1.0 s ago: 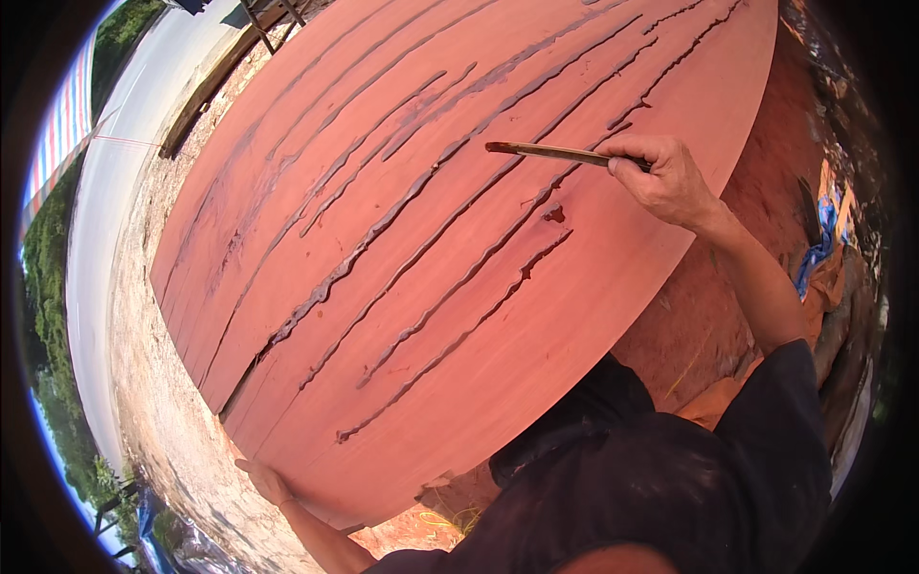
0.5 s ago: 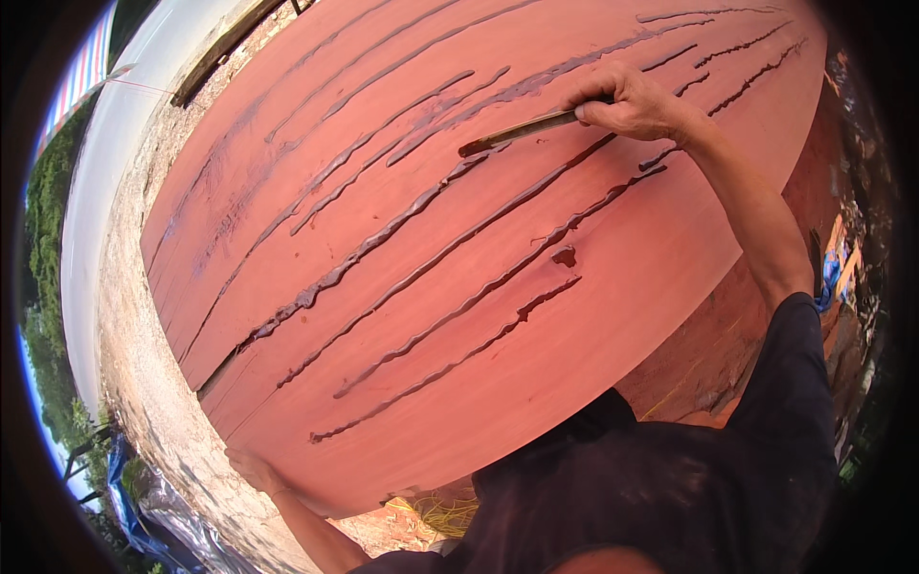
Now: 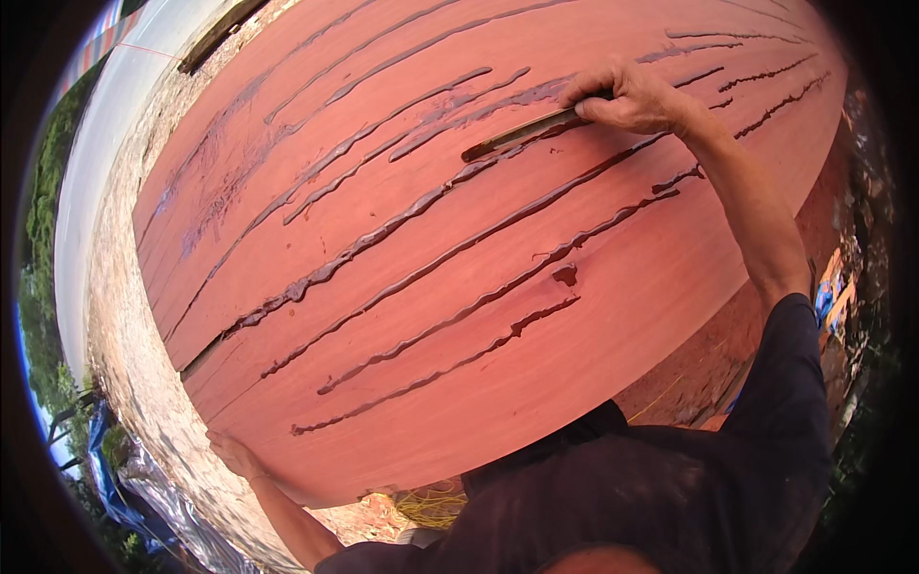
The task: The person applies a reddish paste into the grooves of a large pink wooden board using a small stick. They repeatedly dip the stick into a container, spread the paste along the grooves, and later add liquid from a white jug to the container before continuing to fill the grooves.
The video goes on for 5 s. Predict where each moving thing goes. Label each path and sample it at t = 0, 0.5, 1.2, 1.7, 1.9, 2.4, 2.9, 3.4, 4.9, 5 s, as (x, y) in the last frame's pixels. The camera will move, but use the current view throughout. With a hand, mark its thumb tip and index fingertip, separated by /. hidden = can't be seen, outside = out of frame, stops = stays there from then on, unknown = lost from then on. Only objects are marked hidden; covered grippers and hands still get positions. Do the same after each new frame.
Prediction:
small flat wooden stick: (531, 129) (517, 138) (510, 162) (519, 179) (516, 177) (516, 184) (534, 164) (552, 157) (481, 167) (484, 164)
right hand: (585, 108)/(564, 105) (571, 112)/(549, 110) (579, 147)/(558, 144) (594, 172)/(572, 169) (590, 174)/(568, 167) (595, 180)/(572, 177) (594, 154)/(573, 148) (612, 149)/(592, 142) (541, 139)/(520, 140) (544, 135)/(523, 139)

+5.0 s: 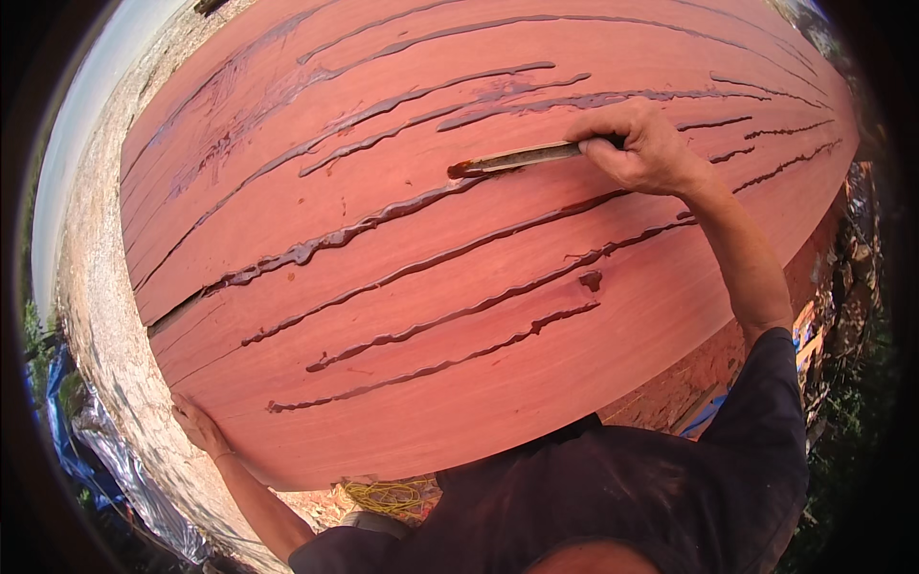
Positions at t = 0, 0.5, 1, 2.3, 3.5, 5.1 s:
small flat wooden stick: (528, 156) (516, 159) (526, 161) (467, 178) (464, 165) (456, 169)
right hand: (595, 142)/(573, 141) (583, 141)/(566, 141) (591, 147)/(571, 144) (536, 153)/(518, 153) (527, 143)/(509, 141) (522, 145)/(502, 144)

